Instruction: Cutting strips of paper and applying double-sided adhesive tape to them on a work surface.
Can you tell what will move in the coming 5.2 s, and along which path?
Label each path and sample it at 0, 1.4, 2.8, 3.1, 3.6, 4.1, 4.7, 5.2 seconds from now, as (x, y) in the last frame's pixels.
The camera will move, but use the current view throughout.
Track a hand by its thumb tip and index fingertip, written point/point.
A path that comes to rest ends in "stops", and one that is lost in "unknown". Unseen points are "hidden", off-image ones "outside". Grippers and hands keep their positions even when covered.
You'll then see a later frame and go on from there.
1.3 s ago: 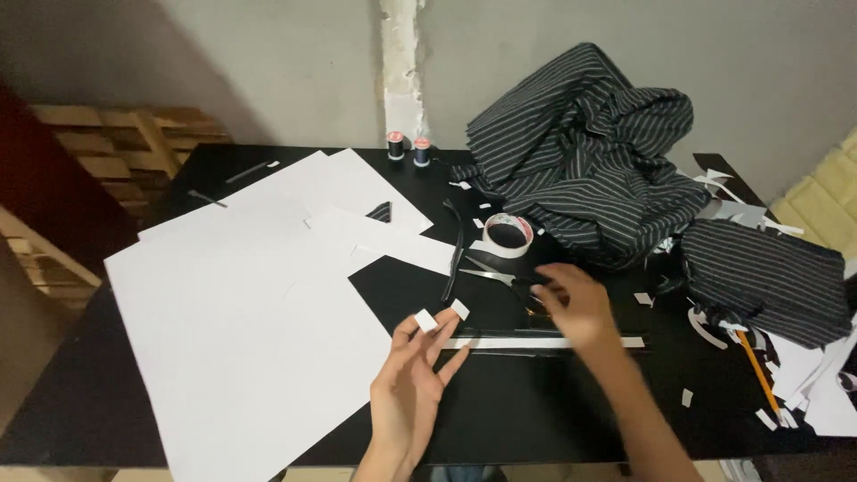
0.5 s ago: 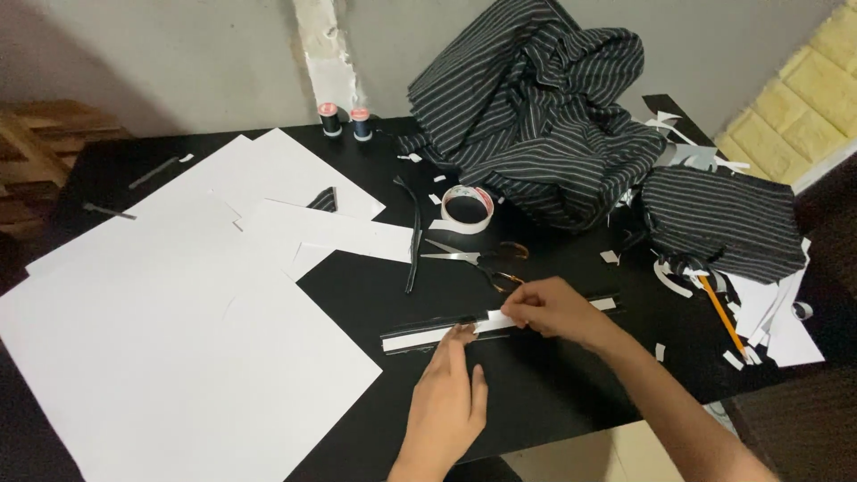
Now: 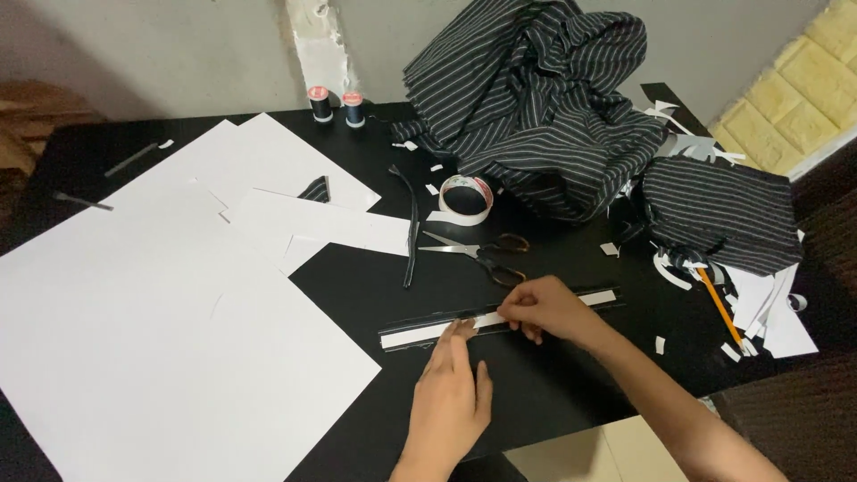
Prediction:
scissors with black and orange handles: (477, 250) (477, 250) (477, 250) (477, 250) (477, 250) (495, 259) (550, 329) (510, 394)
small white tape piece: hidden hidden hidden hidden (451, 332) (442, 330) (475, 344) (479, 349)
left hand: (483, 366)/(478, 335) (478, 363)/(476, 341) (476, 362)/(475, 338) (477, 362)/(474, 334) (448, 347)/(450, 333) (438, 345)/(437, 326) (466, 354)/(472, 349) (471, 356)/(478, 355)
right hand: (499, 313)/(501, 318) (503, 310)/(504, 316) (492, 317)/(506, 319) (498, 317)/(521, 309) (520, 278)/(531, 279) (514, 288)/(518, 264) (536, 366)/(532, 363) (490, 433)/(522, 437)

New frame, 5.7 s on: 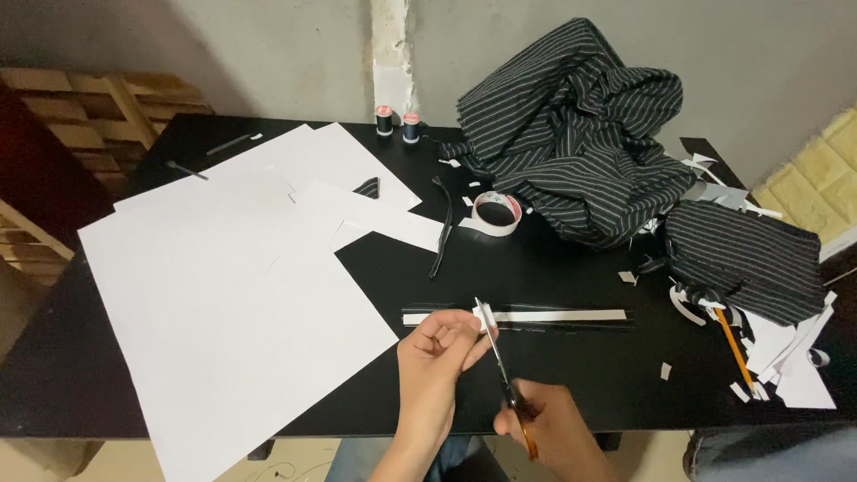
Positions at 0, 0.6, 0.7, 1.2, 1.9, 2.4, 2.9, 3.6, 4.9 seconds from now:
scissors with black and orange handles: (508, 383) (522, 385) (523, 386) (530, 258) (508, 256) stops
black pinstriped fabric strip: (517, 325) (517, 325) (517, 325) (517, 325) (517, 325) (517, 325) (517, 325) (517, 325) (512, 296)
small white tape piece: (482, 317) (463, 302) (464, 303) (442, 292) (505, 329) hidden hidden hidden (583, 312)
narrow white tape piece: hidden (490, 334) (490, 341) (479, 312) (530, 344) (548, 312) (534, 314) (531, 318) hidden
left hand: (471, 323)/(480, 326) (476, 320)/(463, 308) (484, 329)/(463, 308) (431, 306)/(438, 300) (491, 342)/(502, 332) (527, 355)/(530, 323) (527, 362)/(520, 328) (526, 364)/(517, 326) (540, 352)/(542, 308)
right hand: (501, 410)/(513, 429) (509, 439)/(558, 419) (512, 443)/(566, 418) (542, 291)/(552, 259) (536, 354)/(534, 346) (555, 318)/(552, 319) (537, 314)/(541, 314) (535, 319)/(551, 315) (586, 317)/(583, 319)

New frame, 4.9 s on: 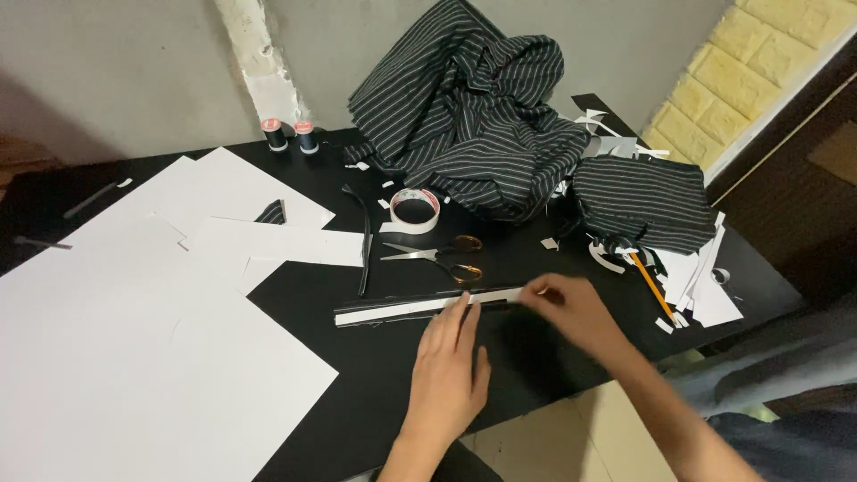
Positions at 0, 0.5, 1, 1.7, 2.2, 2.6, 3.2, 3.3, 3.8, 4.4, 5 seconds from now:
scissors with black and orange handles: (435, 254) (435, 254) (435, 254) (435, 254) (438, 259) (472, 278) (448, 269) (445, 266) (435, 260) (488, 303) (503, 345)
roll of double-sided tape: (414, 210) (414, 210) (414, 210) (414, 210) (414, 210) (427, 209) (441, 212) (440, 212) (440, 209) (447, 232) (447, 232)
long narrow white paper strip: (449, 303) (444, 303) (444, 303) (441, 308) (465, 327) stops
small white tape piece: (517, 295) (496, 294) (494, 297) hidden hidden hidden hidden hidden hidden hidden hidden
small white tape piece: hidden hidden hidden hidden hidden hidden hidden hidden (406, 219) (432, 235) (475, 296)
left hand: (483, 350)/(475, 305) (491, 346)/(471, 305) (491, 348)/(470, 305) (492, 314)/(474, 294) (382, 233)/(376, 219) (404, 212)/(405, 216) (409, 211)/(413, 214) (408, 211)/(410, 215) (403, 212)/(406, 215) (423, 245)/(423, 240) (473, 306)/(474, 298)
right hand: (520, 299)/(519, 301) (495, 294)/(499, 296) (498, 298)/(499, 297) (509, 292)/(513, 289) (460, 281)/(464, 254) (481, 294)/(485, 293) (443, 268)/(448, 308) (439, 266)/(445, 304) (436, 255)/(441, 302) (478, 327)/(496, 348) (497, 372)/(505, 380)

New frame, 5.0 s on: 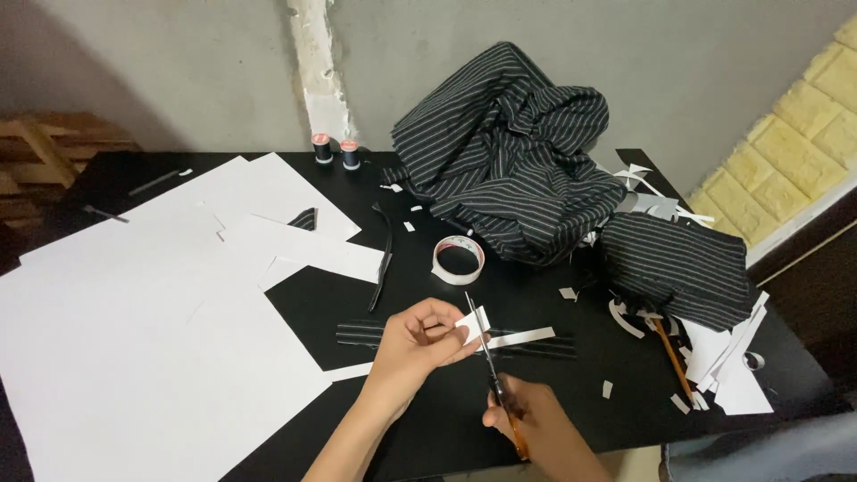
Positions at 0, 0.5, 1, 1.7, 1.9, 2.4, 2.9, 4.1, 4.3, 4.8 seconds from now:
scissors with black and orange handles: (495, 382) (495, 390) (500, 396) (499, 410) stops
small white tape piece: (470, 325) (465, 336) (438, 329) (407, 308) (439, 319) (483, 366) hidden hidden hidden hidden
narrow white tape piece: hidden hidden (465, 358) (435, 333) (465, 339) (509, 384) (507, 335) stops
left hand: (467, 335)/(469, 327) (465, 343)/(463, 341) (449, 336)/(441, 329) (424, 328)/(410, 312) (424, 332)/(432, 321) (476, 372)/(480, 367) (491, 376)/(490, 345) (482, 379)/(474, 355) stops
right hand: (486, 408)/(492, 418) (476, 416)/(493, 426) (483, 443)/(534, 421) (525, 440)/(527, 393) (524, 446)/(521, 371) (519, 384)/(516, 377) (520, 338)/(516, 342) (512, 337)/(514, 337) stops

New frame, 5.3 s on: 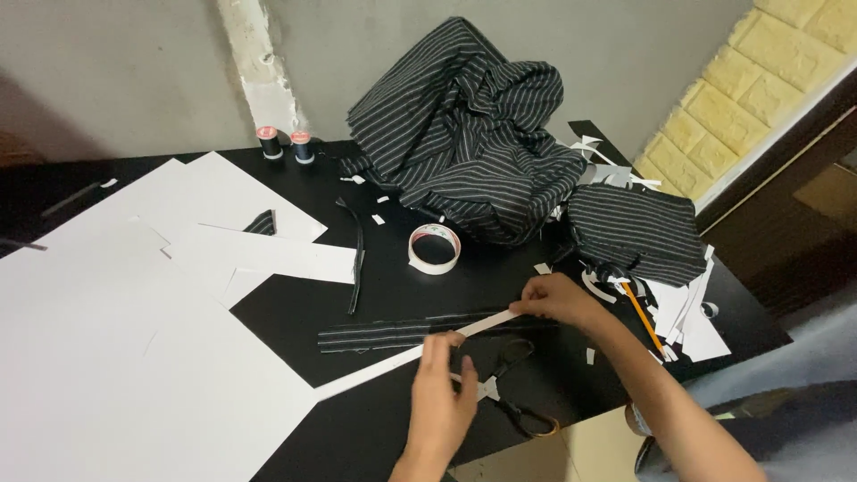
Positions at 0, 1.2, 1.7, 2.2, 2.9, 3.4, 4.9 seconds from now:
scissors with black and orange handles: (491, 388) (501, 385) (490, 392) (486, 392) (496, 387) (486, 364) (471, 355)
small white tape piece: hidden (442, 318) (444, 328) (444, 337) (442, 344) (439, 308) (519, 307)
narrow white tape piece: hidden hidden hidden hidden (462, 319) (442, 329) (435, 335)
left hand: (468, 360)/(468, 345) (437, 326)/(417, 285) (440, 333)/(417, 295) (442, 336)/(424, 296) (445, 341)/(440, 306) (415, 320)/(420, 289) (524, 378)/(508, 336)
right hand: (511, 307)/(526, 310) (488, 408)/(502, 423) (471, 420)/(502, 425) (481, 419)/(496, 434) (489, 412)/(509, 424) (507, 409)/(510, 378) (520, 305)/(519, 304)

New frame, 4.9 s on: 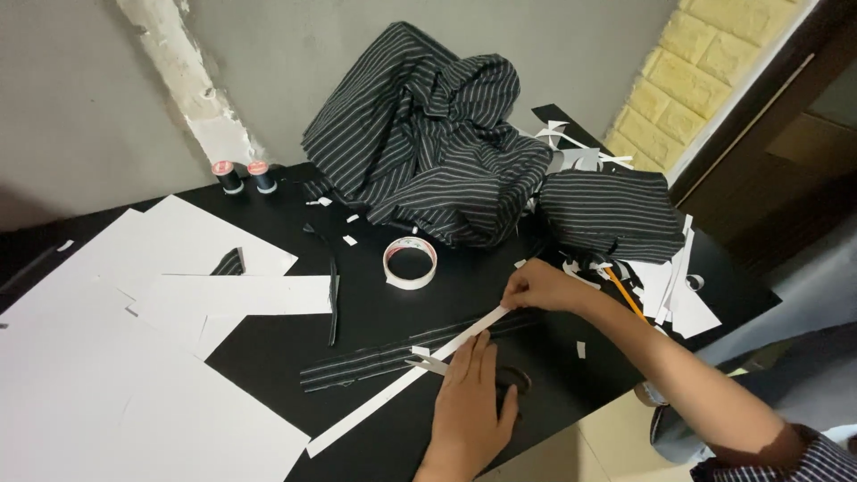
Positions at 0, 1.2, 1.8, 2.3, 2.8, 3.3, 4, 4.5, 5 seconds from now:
left hand: (515, 386)/(494, 344) (516, 386)/(492, 343) (447, 365)/(457, 335) (424, 382)/(406, 352) (422, 383)/(410, 355) (421, 383)/(409, 357) stops
right hand: (504, 307)/(503, 307) (510, 293)/(541, 293) (518, 278)/(531, 288) (431, 355)/(425, 342) (422, 353)/(423, 359) (430, 341)/(429, 349) (425, 358)/(420, 354) (421, 349)/(424, 352) (471, 307)/(458, 307)

